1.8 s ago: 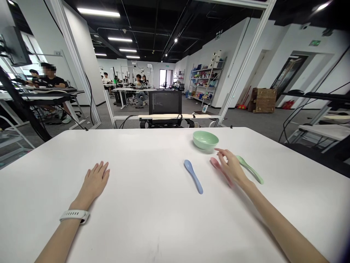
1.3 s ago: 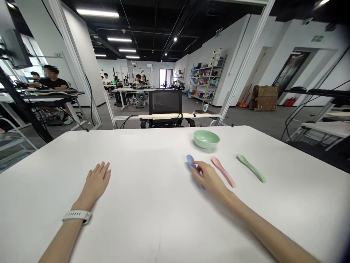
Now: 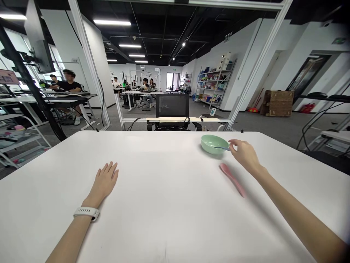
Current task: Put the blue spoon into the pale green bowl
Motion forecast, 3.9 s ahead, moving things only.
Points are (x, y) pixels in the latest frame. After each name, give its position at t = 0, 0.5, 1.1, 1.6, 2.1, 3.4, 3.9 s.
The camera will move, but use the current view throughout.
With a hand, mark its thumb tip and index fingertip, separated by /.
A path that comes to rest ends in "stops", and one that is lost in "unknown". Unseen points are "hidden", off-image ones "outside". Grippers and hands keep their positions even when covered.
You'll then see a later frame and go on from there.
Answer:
blue spoon: (221, 148) (221, 148) (221, 148) (213, 145) hidden (196, 178) (196, 178)
pink spoon: (232, 179) (232, 179) (232, 179) (232, 179) (232, 179) (231, 175) (265, 174)
right hand: (231, 144)/(227, 143) (234, 171)/(226, 169) (220, 140)/(220, 138) (213, 144)/(212, 145) unknown

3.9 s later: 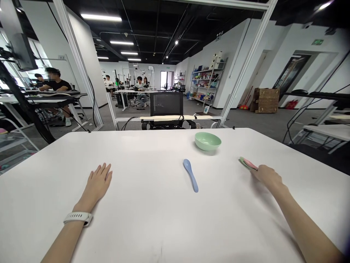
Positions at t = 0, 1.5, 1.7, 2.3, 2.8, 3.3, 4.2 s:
pink spoon: (254, 167) (249, 162) (251, 163) (254, 167) (258, 171) stops
green spoon: (251, 169) (251, 169) (251, 169) (251, 169) (228, 173) stops
right hand: (253, 167)/(252, 171) (248, 159)/(251, 166) unknown

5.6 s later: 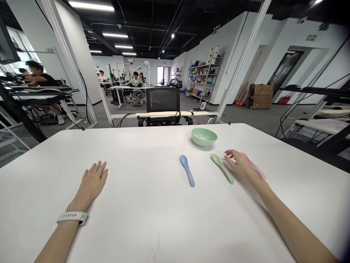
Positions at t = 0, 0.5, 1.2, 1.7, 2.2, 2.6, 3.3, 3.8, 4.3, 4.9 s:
blue spoon: (188, 170) (188, 170) (188, 170) (188, 170) (187, 169) (205, 140) (204, 138) (211, 140) stops
right hand: (225, 157)/(223, 156) (222, 159)/(218, 156) (222, 159)/(218, 156) (223, 154)/(220, 150) (183, 169)/(180, 164) (203, 143)/(201, 139) (204, 138)/(203, 140) (228, 148)/(222, 145) (223, 162)/(217, 160) (211, 137)/(209, 136)

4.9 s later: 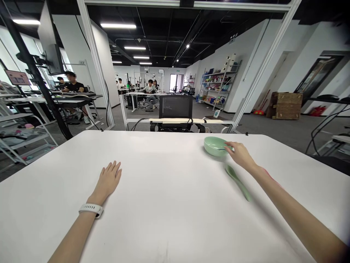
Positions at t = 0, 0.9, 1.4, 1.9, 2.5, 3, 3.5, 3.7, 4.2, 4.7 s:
blue spoon: (224, 149) (240, 166) (229, 174) (213, 176) (211, 178) (208, 178) (206, 180) (208, 179) (234, 178) (232, 183)
green spoon: (238, 182) (238, 182) (234, 180) (215, 180) (215, 181) (211, 181) stops
right hand: (225, 147)/(223, 145) (230, 168)/(238, 168) (230, 176)/(232, 178) (214, 178)/(215, 183) (214, 182)/(213, 180) (209, 179)/(207, 178) (207, 181)/(204, 181) (207, 179)/(205, 176) (241, 181)/(237, 180) (231, 182)/(233, 183)

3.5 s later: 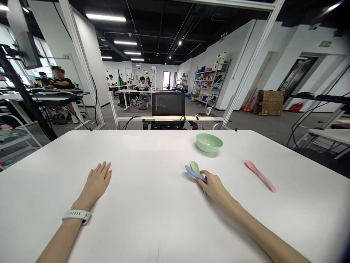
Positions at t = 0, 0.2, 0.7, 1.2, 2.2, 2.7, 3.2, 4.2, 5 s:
blue spoon: (197, 176) (199, 175) (224, 172) (222, 177) (228, 176) stops
right hand: (199, 178)/(196, 177) (199, 175)/(197, 172) (231, 175)/(226, 175) (221, 176)/(223, 178) (224, 176)/(229, 178) (221, 173)/(227, 176) (222, 170)/(228, 174) (226, 164)/(221, 161) (226, 164)/(221, 161)

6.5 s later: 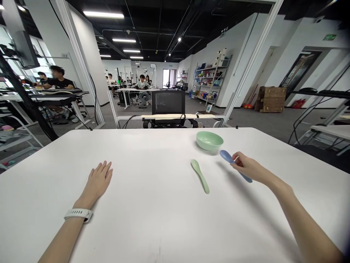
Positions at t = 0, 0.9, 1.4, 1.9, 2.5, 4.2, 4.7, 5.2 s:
blue spoon: (223, 161) (212, 142) (216, 143) (216, 143) (213, 143) (230, 172) stops
pink spoon: (261, 172) (261, 172) (261, 172) (261, 172) (261, 172) (261, 172) (258, 167) (206, 172)

